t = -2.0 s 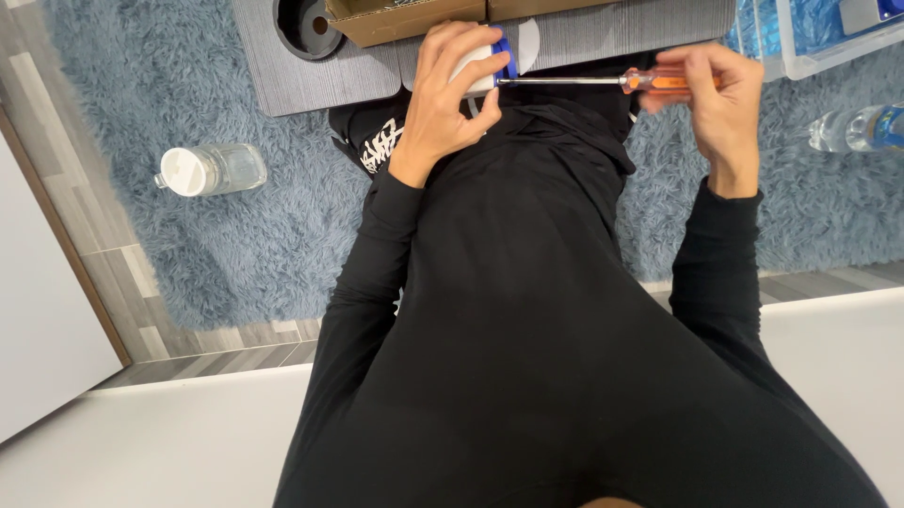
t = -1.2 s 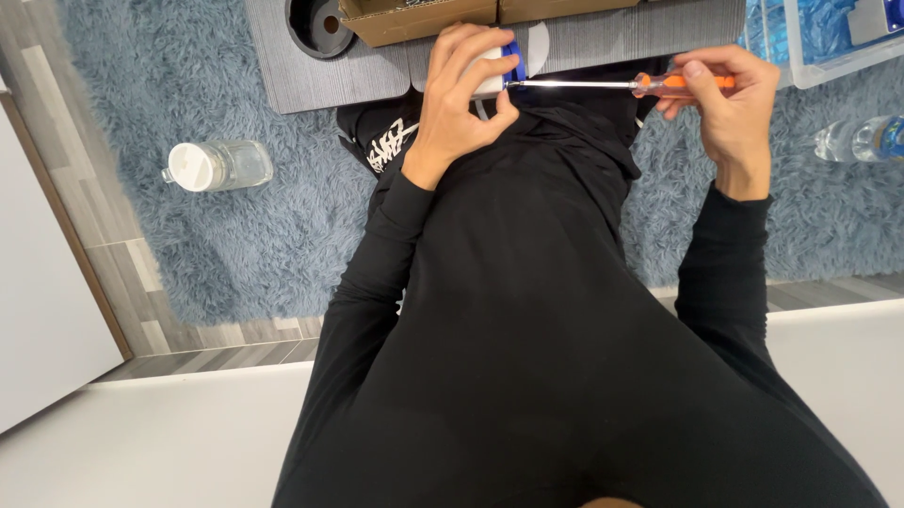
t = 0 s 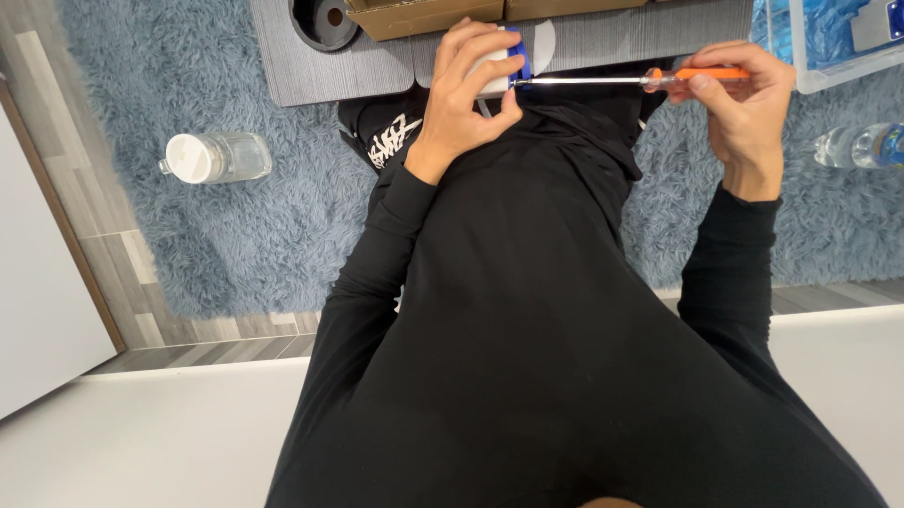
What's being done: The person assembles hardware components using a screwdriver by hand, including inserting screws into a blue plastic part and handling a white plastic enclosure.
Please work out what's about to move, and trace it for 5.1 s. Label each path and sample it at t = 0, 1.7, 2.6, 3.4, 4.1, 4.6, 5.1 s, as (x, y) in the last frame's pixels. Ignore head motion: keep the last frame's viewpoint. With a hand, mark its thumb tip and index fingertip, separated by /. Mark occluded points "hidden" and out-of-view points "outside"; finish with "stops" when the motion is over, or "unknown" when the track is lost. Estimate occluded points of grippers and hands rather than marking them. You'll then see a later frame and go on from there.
orange-handled screwdriver: (638, 80) (654, 52) (627, 37) (628, 35) stops
blue plastic socket with flip lid: (518, 56) (517, 63) (507, 59) (499, 57) (535, 99) (469, 60) (438, 40)
white plastic enclosure: (492, 66) (484, 66) (492, 74) (513, 58) stops
right hand: (689, 75)/(693, 61) (702, 57)/(710, 44) (663, 46)/(666, 38) (669, 38)/(681, 28) (578, 59)/(565, 56) (726, 16)/(711, 9) outside/(754, 3)

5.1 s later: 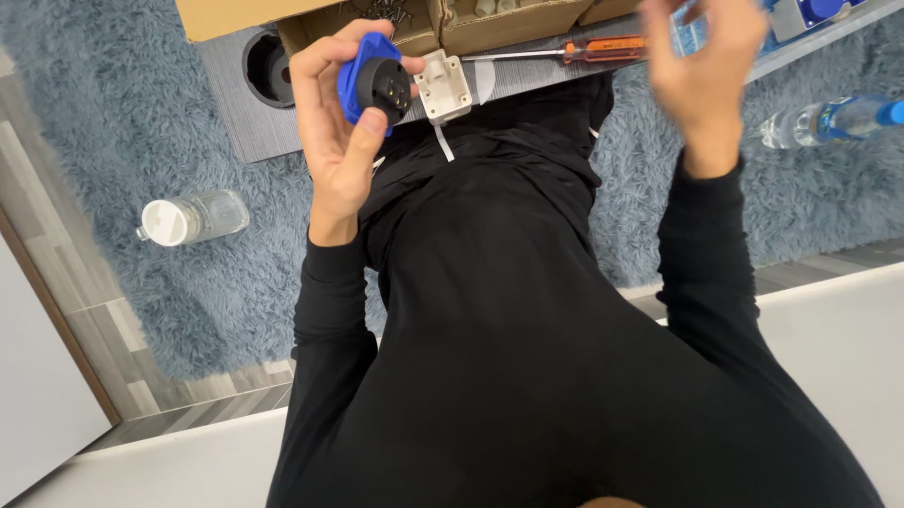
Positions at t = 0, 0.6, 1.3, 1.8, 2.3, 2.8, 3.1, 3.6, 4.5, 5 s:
orange-handled screwdriver: (557, 54) (560, 57) (561, 83) (551, 79) (540, 95) (546, 95) (536, 93) (524, 89) stops
blue plastic socket with flip lid: (376, 85) (407, 92) (407, 95) (416, 99) (419, 103) (391, 86) (398, 90) (410, 78) (373, 80) (390, 80)
left hand: (379, 111)/(358, 56) (369, 94)/(409, 47) (357, 97)/(404, 54) (377, 96)/(423, 67) (383, 85)/(427, 71) (351, 79)/(385, 51) (363, 77)/(397, 53) (379, 52)/(418, 48) (328, 67)/(369, 48) (350, 66)/(390, 47)
right hand: outside/(662, 14) (562, 51)/(549, 50) (583, 63)/(558, 68) (599, 37)/(544, 73) (567, 69)/(533, 82) (559, 73)/(543, 74) (543, 75)/(532, 75) (543, 58)/(517, 72) (522, 96)/(524, 85) (521, 85)/(525, 77)

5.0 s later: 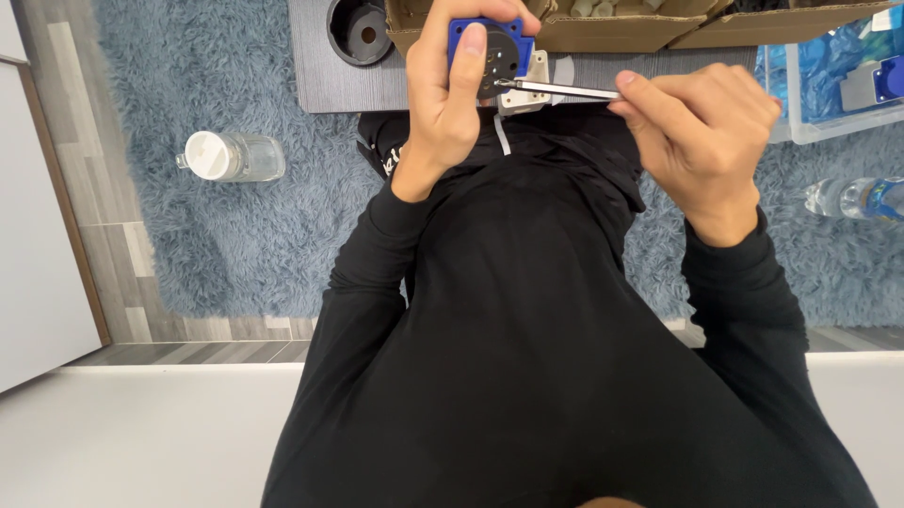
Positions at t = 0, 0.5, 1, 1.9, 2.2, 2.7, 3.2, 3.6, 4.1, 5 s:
orange-handled screwdriver: (630, 97) (616, 103) (755, 221) (737, 362) (740, 359) (744, 359) (731, 370) (738, 354) (598, 152) (649, 127)
blue plastic socket with flip lid: (489, 55) (489, 62) (477, 42) (504, 58) (509, 59) (510, 52) (523, 64) (509, 48) (522, 40) (553, 85)
left hand: (473, 28)/(511, 19) (470, 29)/(510, 26) (451, 14)/(489, 6) (491, 41)/(519, 15) (494, 45)/(522, 17) (528, 95)/(528, 4) (536, 101)/(528, 17) (468, 25)/outside (490, 32)/outside (538, 50)/(585, 47)
right hand: (612, 89)/(618, 83) (598, 104)/(606, 92) (670, 161)/(664, 178) (719, 486)/(624, 501) (720, 485)/(620, 499) (743, 494)/outside (704, 483)/outside (738, 479)/(670, 507) (507, 127)/(573, 30) (553, 124)/(582, 19)

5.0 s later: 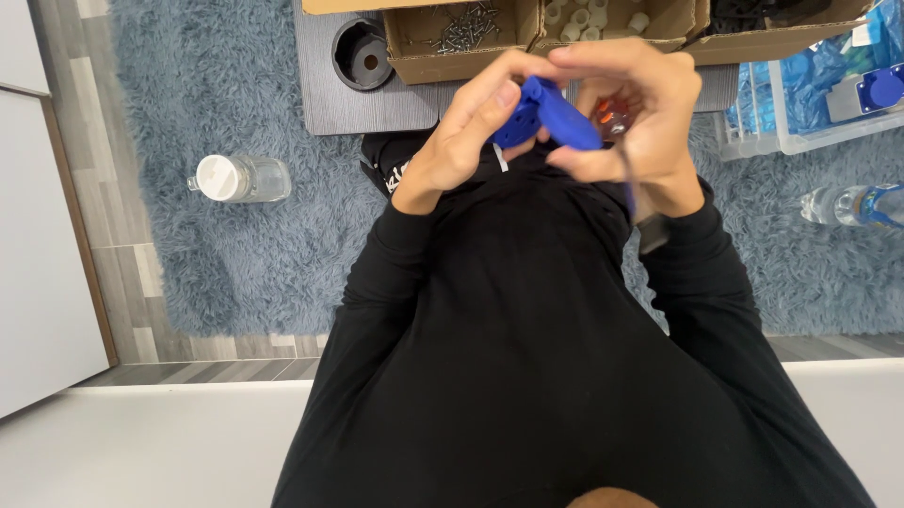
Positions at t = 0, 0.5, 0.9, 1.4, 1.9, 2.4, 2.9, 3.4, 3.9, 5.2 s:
orange-handled screwdriver: (624, 152) (630, 125) (565, 166) (624, 152) (630, 143) (639, 136) (630, 147) (641, 133) (638, 127) (625, 134)
blue plastic socket with flip lid: (534, 116) (526, 118) (533, 113) (530, 100) (534, 89) (536, 92) (533, 90) (536, 89) (532, 83) (524, 49)
left hand: (517, 87)/(562, 81) (515, 92)/(555, 102) (520, 108)/(548, 60) (549, 137)/(539, 51) (554, 158)/(521, 23) (546, 126)/(537, 63) (524, 103)/(530, 35) (534, 117)/(536, 60) (542, 119)/(535, 66) (528, 87)/(515, 41)
right hand: (536, 151)/(558, 57) (548, 131)/(564, 55) (500, 144)/(539, 64) (558, 121)/(566, 40) (559, 101)/(571, 61) (564, 111)/(573, 45) (552, 103)/(568, 81) (567, 91)/(579, 55) (579, 80)/(578, 25) (562, 82)/(570, 49)

